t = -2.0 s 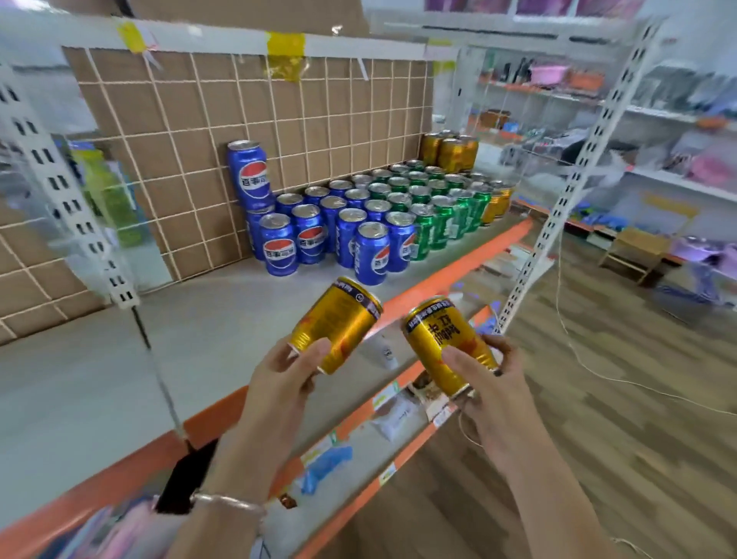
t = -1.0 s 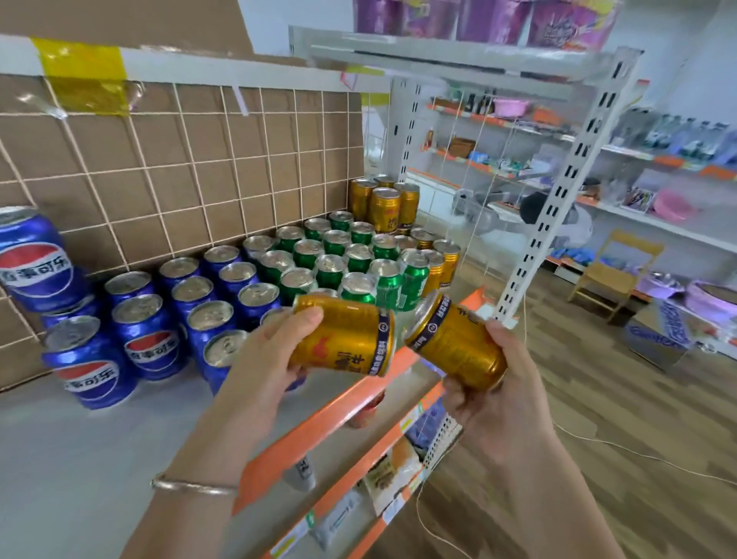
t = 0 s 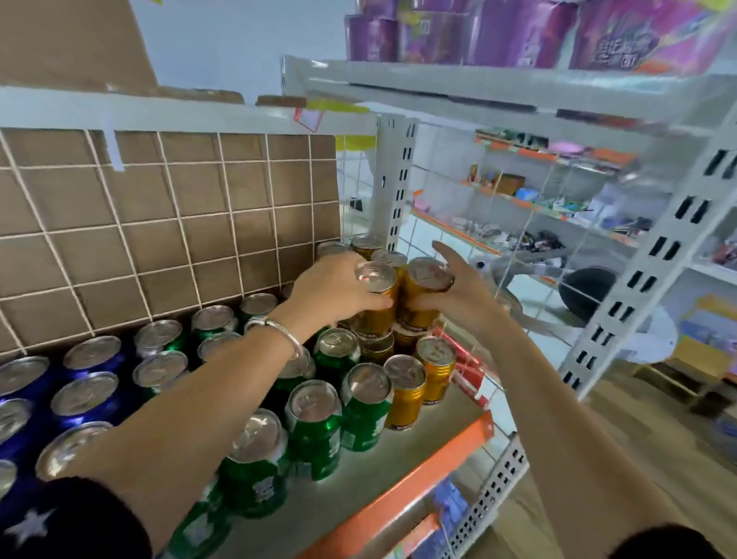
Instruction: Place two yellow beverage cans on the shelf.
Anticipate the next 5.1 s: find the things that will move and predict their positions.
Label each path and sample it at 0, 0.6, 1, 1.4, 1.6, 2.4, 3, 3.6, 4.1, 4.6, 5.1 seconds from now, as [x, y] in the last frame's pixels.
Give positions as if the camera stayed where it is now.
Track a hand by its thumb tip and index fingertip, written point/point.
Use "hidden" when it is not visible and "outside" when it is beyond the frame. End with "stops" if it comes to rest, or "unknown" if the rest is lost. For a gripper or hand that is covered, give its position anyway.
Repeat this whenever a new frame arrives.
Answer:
yellow beverage can: [374, 297] [381, 312] [383, 310] [384, 309] [383, 308] [378, 305] stops
left hand: [398, 302]/[375, 278] [404, 312]/[365, 273] [401, 324]/[364, 276] [406, 324]/[359, 277] [406, 325]/[357, 281] [318, 329]/[300, 301] unknown
right hand: [408, 303]/[428, 243] [406, 305]/[427, 262] [413, 314]/[423, 272] [406, 324]/[417, 274] [403, 324]/[420, 272] [353, 289]/[354, 247] unknown

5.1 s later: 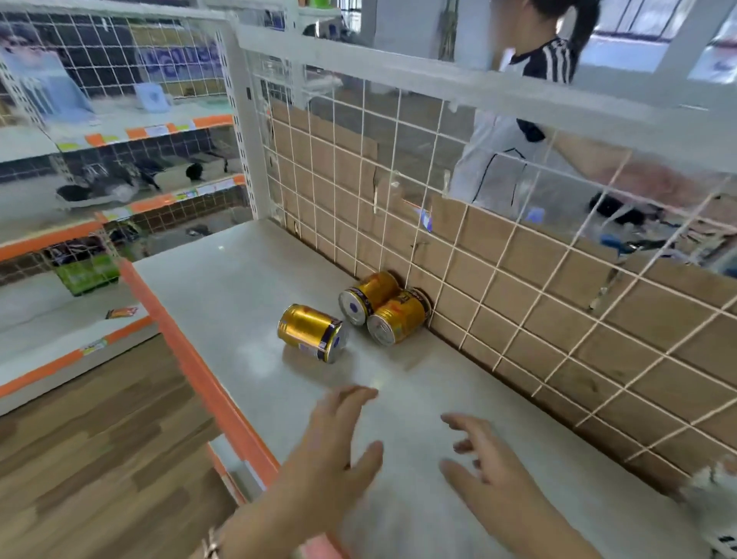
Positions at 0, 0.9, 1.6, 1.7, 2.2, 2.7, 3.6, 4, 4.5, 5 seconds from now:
yellow beverage can: [370, 296] [380, 309] [453, 354] [490, 368] outside hidden hidden hidden hidden hidden
yellow beverage can: [398, 317] [416, 333] [494, 388] [538, 415] outside hidden hidden hidden hidden hidden

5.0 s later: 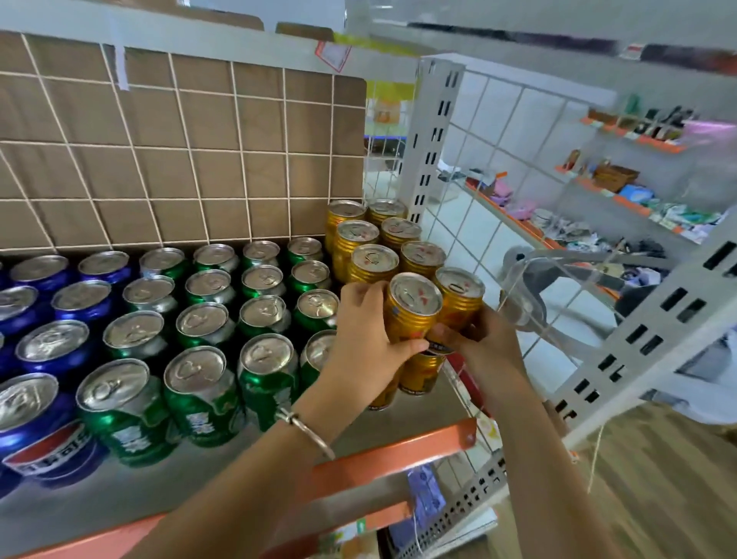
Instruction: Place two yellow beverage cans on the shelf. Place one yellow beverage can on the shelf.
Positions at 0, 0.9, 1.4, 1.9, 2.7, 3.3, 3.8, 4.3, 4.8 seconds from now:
yellow beverage can: [411, 315] [389, 319] stops
yellow beverage can: [455, 307] [441, 314] [432, 315] stops
left hand: [429, 339]/[391, 277] [405, 340]/[359, 259] [389, 454]/[403, 408] outside unknown
right hand: [427, 329]/[444, 297] [414, 341]/[447, 288] unknown

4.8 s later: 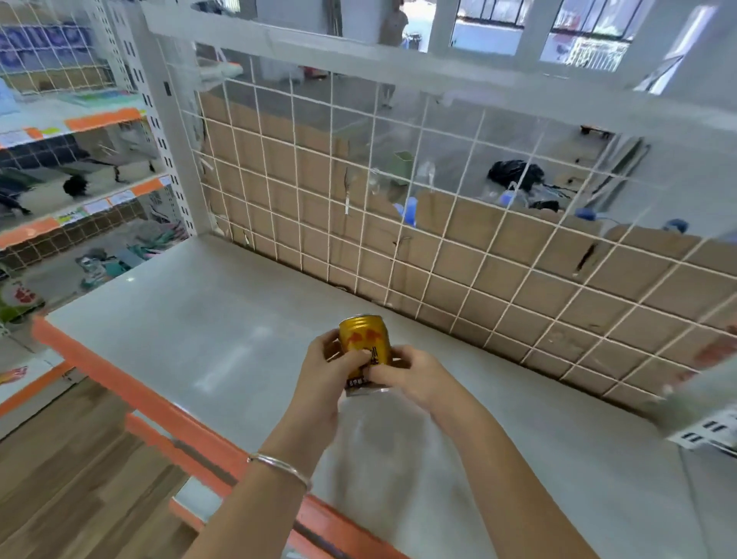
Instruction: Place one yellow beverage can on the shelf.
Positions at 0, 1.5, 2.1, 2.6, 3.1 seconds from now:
yellow beverage can: [365, 349] hidden hidden hidden outside

